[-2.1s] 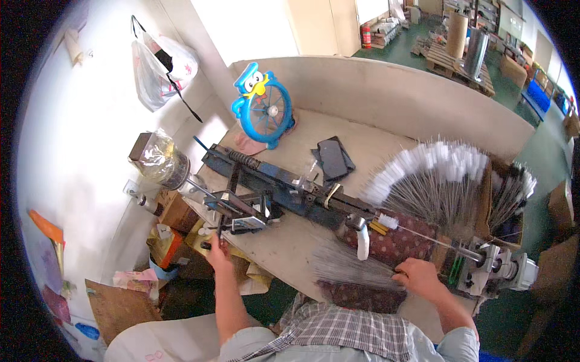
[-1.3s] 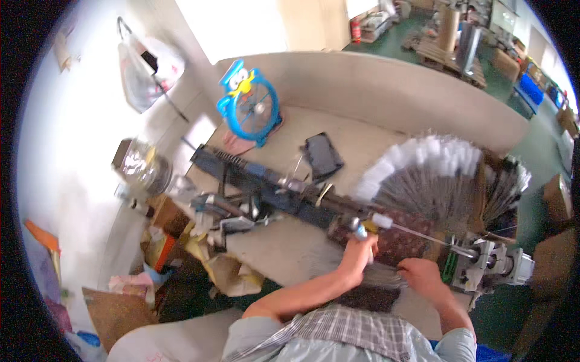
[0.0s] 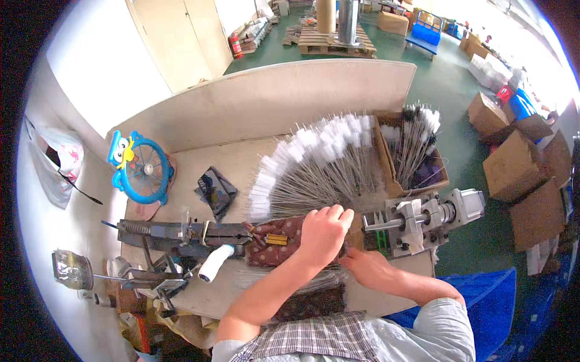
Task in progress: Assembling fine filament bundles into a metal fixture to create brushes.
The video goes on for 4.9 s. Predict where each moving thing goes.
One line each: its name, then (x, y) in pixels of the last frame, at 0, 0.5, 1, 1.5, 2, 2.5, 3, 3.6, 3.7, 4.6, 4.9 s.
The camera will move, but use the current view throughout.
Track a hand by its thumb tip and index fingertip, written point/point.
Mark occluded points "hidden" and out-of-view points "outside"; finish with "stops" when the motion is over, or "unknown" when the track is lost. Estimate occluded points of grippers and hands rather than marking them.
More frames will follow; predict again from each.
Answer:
white clamp lever handle: (215, 262) (215, 262) (215, 262) (215, 262) (261, 261) (260, 263) (245, 264) stops
small brass grooved tool: (276, 239) (276, 239) (276, 239) (275, 240) (274, 240) (272, 241) (284, 247) (294, 259) (295, 258) (303, 241) (264, 230)
wire brush stem with white bristles: (298, 214) (302, 193) hidden hidden hidden hidden hidden hidden hidden hidden hidden
wire brush stem: hidden hidden (308, 215) (259, 244) (246, 233) (299, 234) stops
white filament tuft: hidden hidden hidden hidden hidden hidden hidden (190, 272) (195, 270) (268, 236) (261, 236)
left hand: (348, 225)/(349, 214) (350, 203)/(349, 202) (319, 283)/(327, 272) (286, 273)/(287, 268) (259, 249)/(271, 258) (270, 256)/(270, 257) (216, 265)/(220, 269) (195, 275)/(197, 275) (199, 278)/(201, 279) (278, 241)/(282, 241) (267, 239)/(274, 241)
right hand: (352, 268)/(346, 262) (347, 267)/(343, 262) (361, 217)/(358, 212) (269, 248)/(272, 242) (261, 238)/(267, 235) (289, 259)/(283, 255) (291, 253)/(292, 247) (304, 261)/(296, 252) (305, 259)/(296, 250) (312, 242)/(311, 233) (275, 233)/(277, 229)

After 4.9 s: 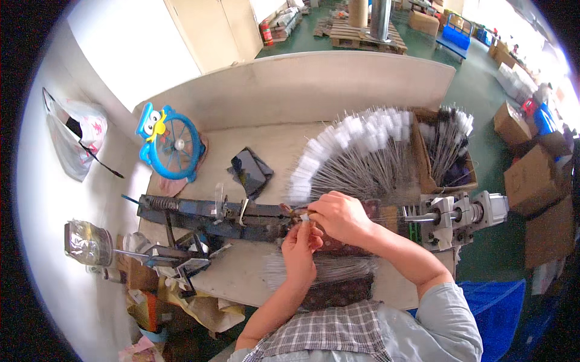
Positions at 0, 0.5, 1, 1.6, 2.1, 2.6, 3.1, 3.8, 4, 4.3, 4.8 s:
small brass grooved tool: (304, 213) (310, 221) hidden hidden (305, 217) (307, 221) (313, 224) stops
left hand: (304, 222)/(311, 225) (280, 223)/(300, 216) (300, 224)/(301, 223) (296, 224)/(304, 221) (304, 223)/(305, 217) (276, 226)/(302, 215) (257, 260)/(258, 254) (222, 257)/(216, 251) (223, 258)/(218, 253) (222, 259)/(219, 258) (220, 256)/(216, 252)
right hand: (315, 217)/(316, 213) (307, 227)/(308, 211) (315, 230)/(312, 220) (311, 231)/(307, 215) (320, 225)/(318, 208) (335, 229)/(332, 223) (358, 255)/(357, 246) (356, 254)/(363, 249) stops

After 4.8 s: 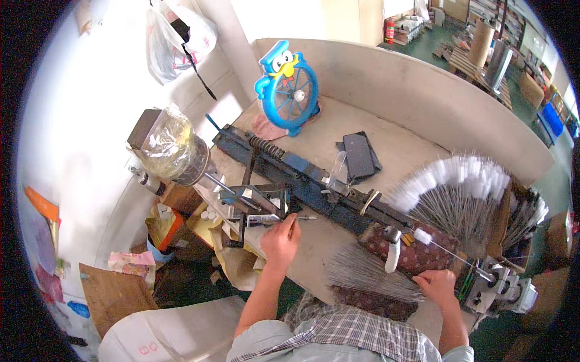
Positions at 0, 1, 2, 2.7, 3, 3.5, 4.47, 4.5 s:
white clamp lever handle: (393, 255) (393, 255) (377, 235) (365, 233) (365, 233) (365, 233) (391, 251) (393, 252)
black dispenser crank handle: (235, 243) (226, 227) (245, 246) stops
wire brush stem: (446, 250) (446, 250) (446, 250) (458, 205) hidden hidden hidden hidden
wire brush stem: hidden hidden hidden (474, 197) (454, 247) (443, 242) (404, 222) (407, 223)
white filament tuft: (422, 236) (422, 236) (422, 236) (430, 169) hidden hidden hidden hidden
left hand: (295, 224)/(294, 218) (220, 227)/(220, 228) (357, 223)/(385, 247) (458, 250)/(458, 248) (418, 261)/(423, 253) (392, 267)/(395, 261) (387, 242)/(378, 244) (389, 241)/(383, 243)
right hand: (414, 279)/(420, 278) (413, 288)/(415, 286) (435, 297)/(437, 290) (477, 255)/(479, 245) (469, 269)/(468, 267) (462, 260)/(461, 256) (411, 235)/(412, 233) (416, 238)/(416, 234)

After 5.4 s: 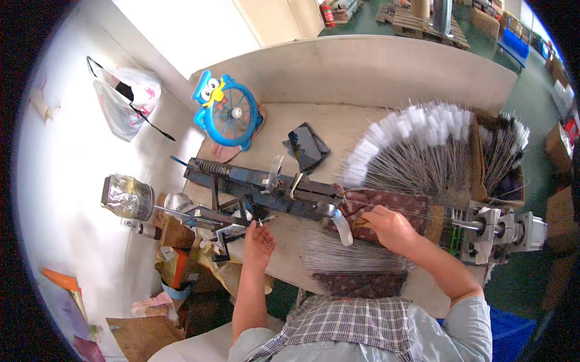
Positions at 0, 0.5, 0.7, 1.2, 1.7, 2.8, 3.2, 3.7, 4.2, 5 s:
small brass grooved tool: (362, 221) (372, 222) (384, 201) (395, 216) (363, 200) (356, 201) (356, 200) (357, 201) stops
white filament tuft: hidden (270, 226) (350, 225) (391, 207) (356, 203) (354, 201) (354, 202) (356, 204) stops
left hand: (252, 223)/(262, 227) (267, 228)/(270, 230) (346, 232)/(349, 232) (383, 215)/(387, 213) (353, 209)/(358, 211) (353, 205)/(357, 204) (355, 206)/(356, 204) (350, 206)/(356, 202) (346, 206)/(354, 206) (326, 208)/(355, 203)
right hand: (371, 228)/(364, 219) (385, 226)/(376, 212) (395, 208)/(394, 196) (407, 221)/(403, 211) (365, 204)/(367, 199) (371, 216)/(369, 203) (367, 215)/(364, 202) (367, 216)/(365, 203) (361, 215)/(361, 199) (383, 221)/(385, 216)

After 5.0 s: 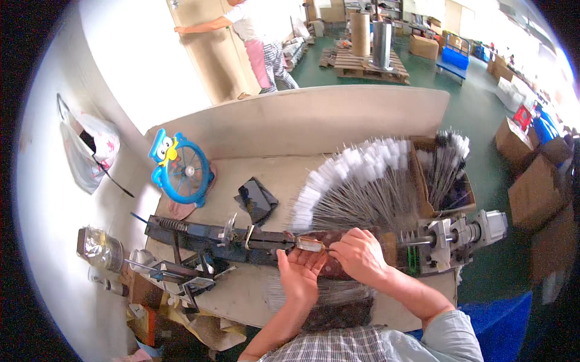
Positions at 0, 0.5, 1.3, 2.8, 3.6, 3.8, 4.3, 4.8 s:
small brass grooved tool: (309, 244) (313, 250) (313, 250) (313, 250) hidden hidden hidden (331, 265)
wire brush stem: hidden hidden hidden (348, 238) (289, 239) (294, 237) (376, 240) (376, 240)
left hand: (279, 250)/(306, 242) (236, 281)/(240, 276) (282, 276)/(287, 276) (322, 271)/(321, 261) (305, 264)/(300, 274) (301, 260)/(302, 262) (294, 270)/(285, 269) (221, 275)/(226, 277)
right hand: (335, 254)/(335, 249) (368, 283)/(367, 281) (377, 281)/(369, 275) (385, 245)/(385, 240) (302, 242)/(302, 240) (313, 246)/(312, 243) (329, 263)/(322, 259) (346, 265)/(334, 259)

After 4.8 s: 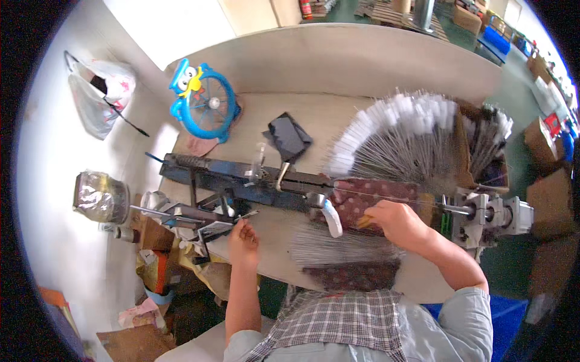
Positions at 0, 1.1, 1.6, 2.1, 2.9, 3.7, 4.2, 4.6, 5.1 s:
white clamp lever handle: (332, 218) (332, 218) (332, 218) (332, 218) (332, 218) (332, 218) (332, 218) (332, 218) (349, 222)
small brass grooved tool: (365, 221) (342, 185) (344, 196) (344, 187) (343, 190) (344, 198) (345, 203) stops
white filament tuft: (241, 218) (348, 191) (342, 191) (350, 189) (345, 191) (357, 192) stops
left hand: (239, 221)/(244, 224) (339, 197)/(346, 202) (322, 194)/(339, 192) (344, 195)/(344, 194) (348, 197)/(346, 196) (314, 198)/(341, 192) (200, 246)/(209, 243) (197, 250)/(207, 247) (349, 213)/(354, 216)
right hand: (380, 224)/(368, 215) (354, 193)/(354, 189) (342, 202)/(345, 183) (362, 203)/(362, 191) (361, 204)/(358, 190) (382, 209)/(381, 205) (393, 243)/(394, 237) (401, 244)/(403, 242) (406, 234)/(407, 233)

